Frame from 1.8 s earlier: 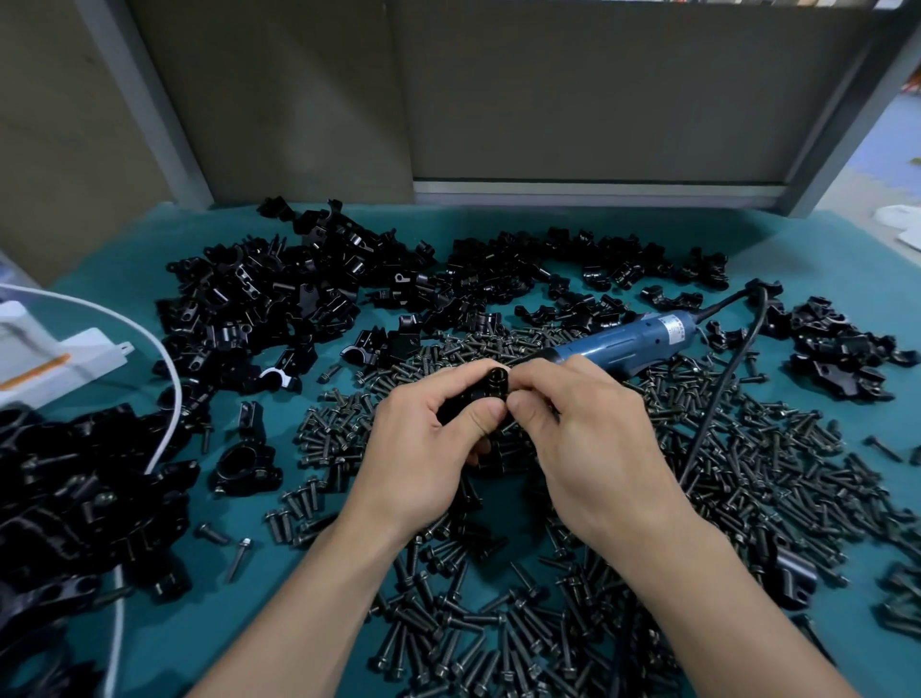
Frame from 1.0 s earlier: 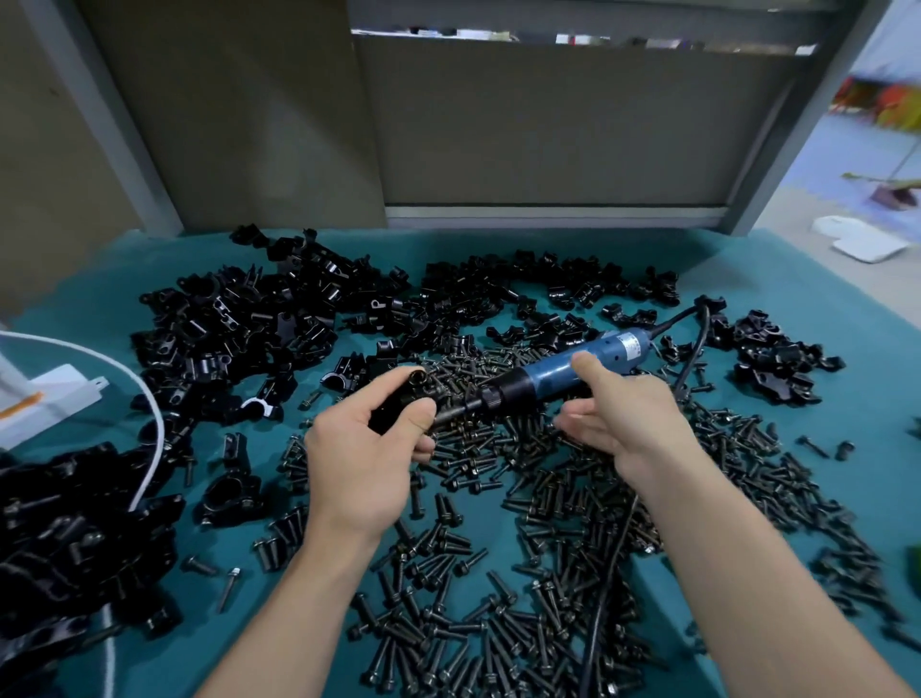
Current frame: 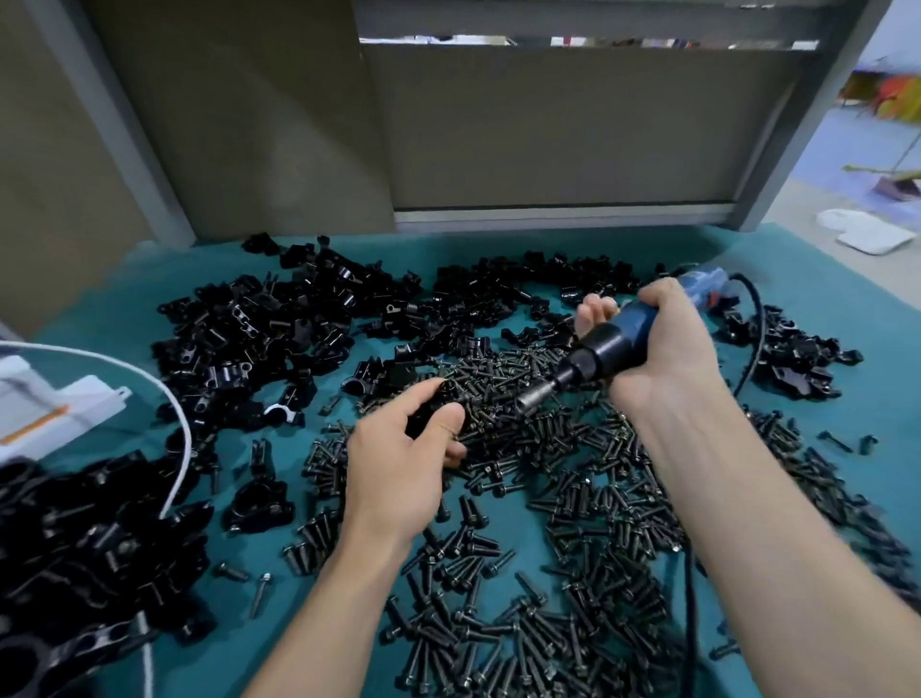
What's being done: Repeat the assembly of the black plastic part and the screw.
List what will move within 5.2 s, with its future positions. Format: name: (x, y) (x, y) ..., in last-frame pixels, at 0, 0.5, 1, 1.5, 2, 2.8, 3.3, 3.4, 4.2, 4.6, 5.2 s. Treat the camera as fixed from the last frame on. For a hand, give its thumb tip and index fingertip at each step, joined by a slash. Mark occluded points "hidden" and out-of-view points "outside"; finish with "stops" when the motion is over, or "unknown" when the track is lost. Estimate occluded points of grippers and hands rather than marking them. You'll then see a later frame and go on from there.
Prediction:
black plastic clamp part: (432, 407) (440, 412) (429, 411) (434, 413) (440, 412) (421, 405) (427, 412) (426, 412) (464, 400) (475, 400) (465, 393)
blue electric screwdriver: (630, 331) (630, 304) (622, 301) (626, 296) (630, 287) (620, 326) (538, 393) (565, 359) stops
metal screw: hidden (471, 402) (455, 399) (459, 402) (461, 400) (439, 396) (462, 398) (459, 398) hidden hidden (481, 383)
left hand: (447, 404)/(430, 367) (475, 419)/(434, 376) (466, 417)/(422, 383) (468, 425)/(433, 392) (475, 419)/(440, 390) (454, 412)/(433, 385) (466, 413)/(457, 381) (463, 411)/(456, 377) (473, 423)/(459, 452) (486, 417)/(460, 448) (463, 403)/(470, 407)
right hand: (618, 291)/(620, 291) (585, 285)/(608, 285) (573, 283)/(598, 284) (568, 280)/(597, 271) (571, 276)/(601, 267) (603, 291)/(608, 294) (533, 352)/(551, 352) (496, 345)/(507, 377) (488, 395)/(503, 410) (493, 387)/(516, 408) (475, 401)/(479, 396)

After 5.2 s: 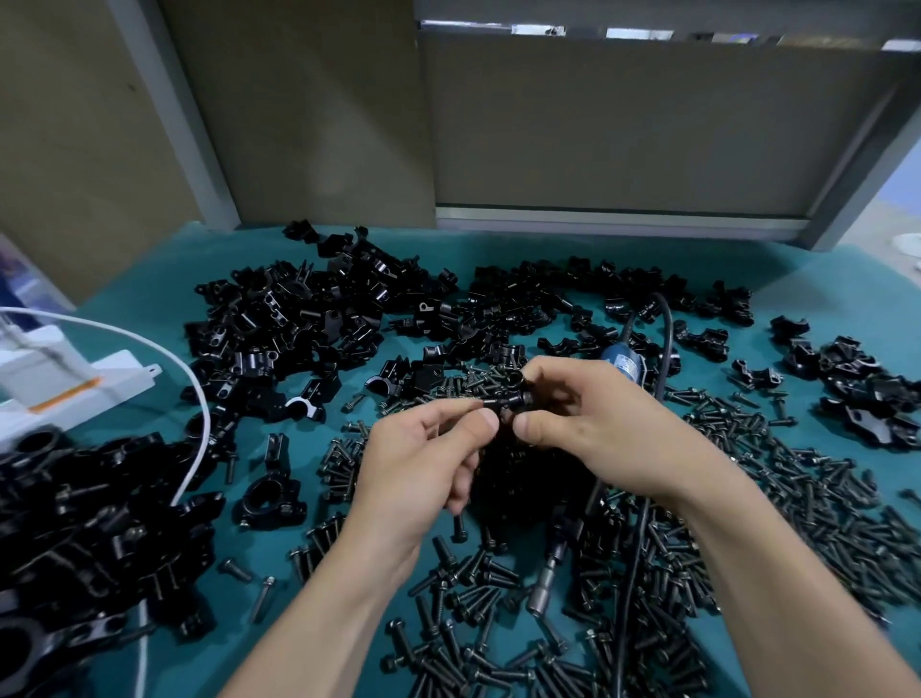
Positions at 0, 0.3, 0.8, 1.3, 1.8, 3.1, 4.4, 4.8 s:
black plastic clamp part: (494, 407) (476, 408) (481, 413) (450, 414) (449, 415) (448, 406) (462, 408) (467, 432)
blue electric screwdriver: (614, 381) (614, 381) (614, 381) (597, 431) (615, 404) (628, 356) (690, 315) (733, 357)
left hand: (491, 418)/(497, 424) (475, 411)/(497, 407) (500, 441)/(507, 401) (487, 424)/(486, 419) (484, 433)/(491, 397) (482, 417)/(490, 396) (489, 409)/(491, 403) (500, 431)/(476, 406)
right hand: (504, 417)/(508, 413) (496, 419)/(487, 421) (490, 415)/(489, 420) (618, 367)/(659, 384) (594, 367)/(608, 366) (639, 285)/(597, 300) (609, 315)/(621, 267) (671, 319)/(694, 311)

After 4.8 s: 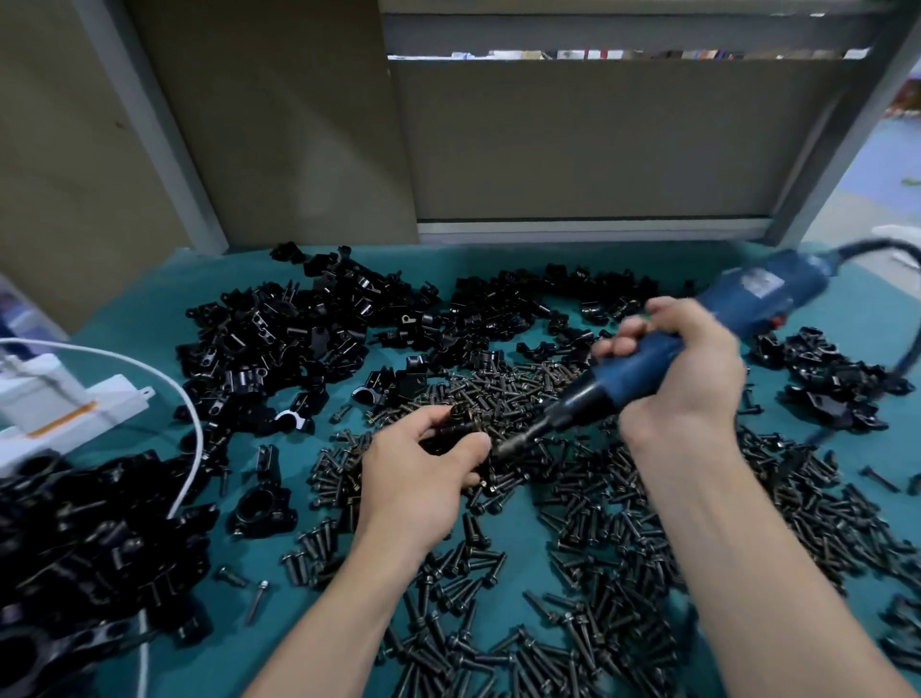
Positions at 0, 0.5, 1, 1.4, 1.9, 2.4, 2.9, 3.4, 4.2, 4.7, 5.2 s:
black plastic clamp part: (449, 435) (462, 435) (452, 435) (457, 433) (436, 424) (397, 417) (413, 422) (415, 423) (430, 412) (459, 417) (465, 418)
blue electric screwdriver: (676, 350) (672, 354) (666, 355) (676, 349) (646, 356) (578, 384) (590, 389) (590, 386) (580, 392) stops
left hand: (480, 433)/(457, 410) (492, 442)/(483, 417) (487, 442)/(473, 414) (486, 442)/(489, 416) (444, 445)/(452, 394) (403, 397)/(417, 397) (420, 404)/(436, 400) (422, 405)/(436, 400) (459, 417)/(467, 402) (462, 406)/(487, 392) (468, 413)/(475, 376)
right hand: (628, 318)/(649, 310) (652, 320)/(668, 322) (639, 324)/(658, 325) (648, 319)/(671, 323) (607, 325)/(622, 323) (550, 355)/(561, 364) (628, 303)/(565, 347) (626, 314)/(569, 337) (530, 392)/(522, 386) (476, 426)/(475, 405) (477, 427)/(479, 407)

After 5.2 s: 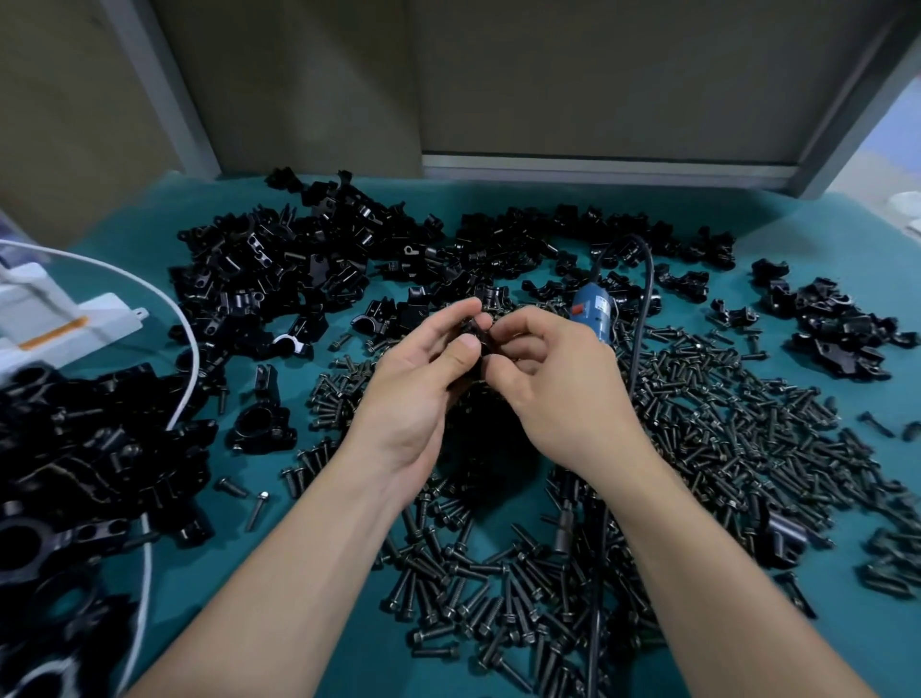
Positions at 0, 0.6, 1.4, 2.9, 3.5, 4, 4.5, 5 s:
black plastic clamp part: (469, 345) (445, 348) (448, 356) (468, 369) (473, 363) (486, 373) stops
metal screw: hidden hidden hidden (522, 327) (497, 359) hidden hidden hidden
left hand: (472, 341)/(481, 304) (435, 327)/(454, 303) (442, 334)/(463, 319) (477, 362)/(487, 330) (504, 381)/(512, 327) (506, 397)/(529, 335) (518, 375)/(528, 324) (507, 385)/(534, 343)
right hand: (481, 355)/(484, 334) (494, 572)/(487, 556) (484, 471)/(486, 458) (531, 324)/(522, 325) (502, 360)/(502, 349) (508, 339)/(518, 381) (510, 332)/(504, 370) (505, 331)/(513, 394)

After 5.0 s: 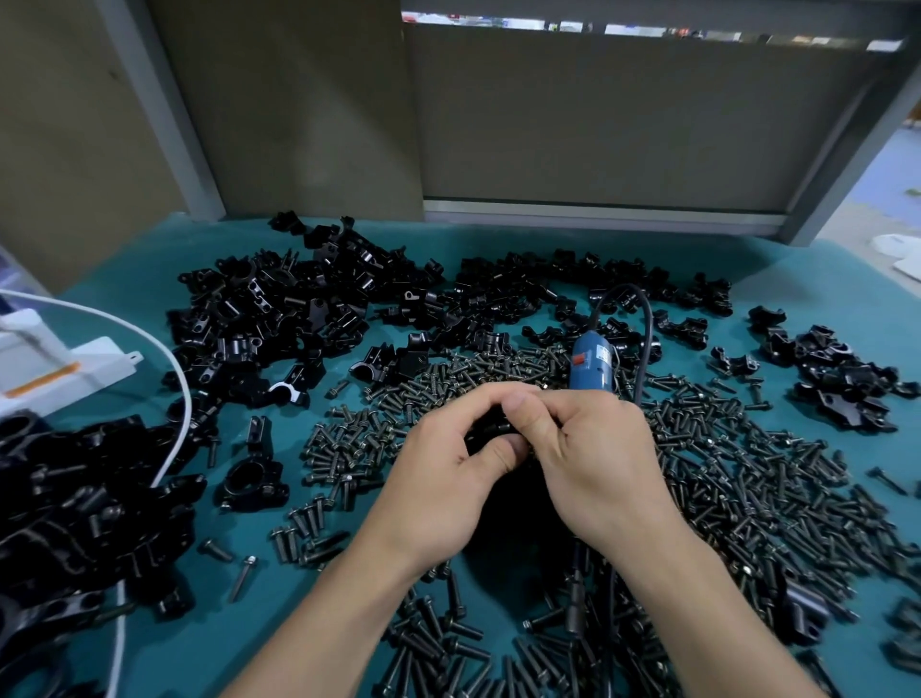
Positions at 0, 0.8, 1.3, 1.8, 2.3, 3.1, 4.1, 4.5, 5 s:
black plastic clamp part: (489, 426) (486, 418) (485, 418) (482, 424) (488, 413) (483, 430) (449, 418) (443, 417) (389, 390)
left hand: (510, 440)/(538, 396) (503, 421)/(523, 375) (504, 427)/(530, 386) (508, 445)/(513, 373) (514, 435)/(525, 404) (511, 456)/(515, 442) (458, 405)/(465, 406) (451, 411)/(464, 407) (401, 383)/(407, 381)
right hand: (509, 386)/(517, 451) (512, 414)/(509, 429) (510, 412)/(514, 433) (515, 395)/(532, 448) (523, 389)/(543, 444) (514, 441)/(519, 435) (487, 585)/(468, 598) (478, 655)/(462, 660) (494, 513)/(464, 516)

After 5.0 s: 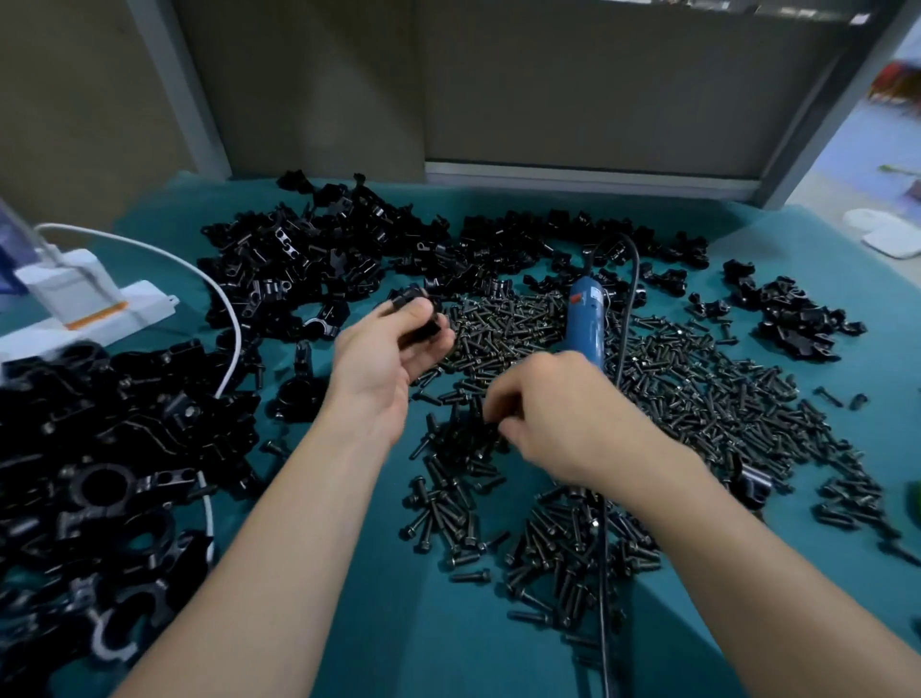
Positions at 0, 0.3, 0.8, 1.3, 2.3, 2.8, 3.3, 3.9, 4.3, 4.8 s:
black plastic clamp part: (416, 317) (381, 308) (357, 298) (420, 313) (444, 305) (452, 312) (453, 311) (461, 315) (451, 313) (450, 314)
metal screw: hidden hidden hidden (482, 314) (471, 294) (473, 294) (476, 294) stops
left hand: (427, 311)/(431, 309) (393, 304)/(392, 303) (370, 293)/(369, 292) (442, 322)/(436, 297) (479, 310)/(476, 277) (490, 305)/(491, 285) (481, 305)/(491, 294) (490, 312)/(495, 290) (479, 310)/(484, 290) (480, 315)/(480, 290)
right hand: (508, 414)/(483, 417) (545, 344)/(492, 301) (456, 358)/(434, 360) (486, 308)/(498, 296) (470, 295)/(477, 303) (476, 275)/(488, 331) (478, 278)/(485, 311) (487, 258)/(495, 322) (483, 278)/(510, 325) (479, 291)/(499, 333)

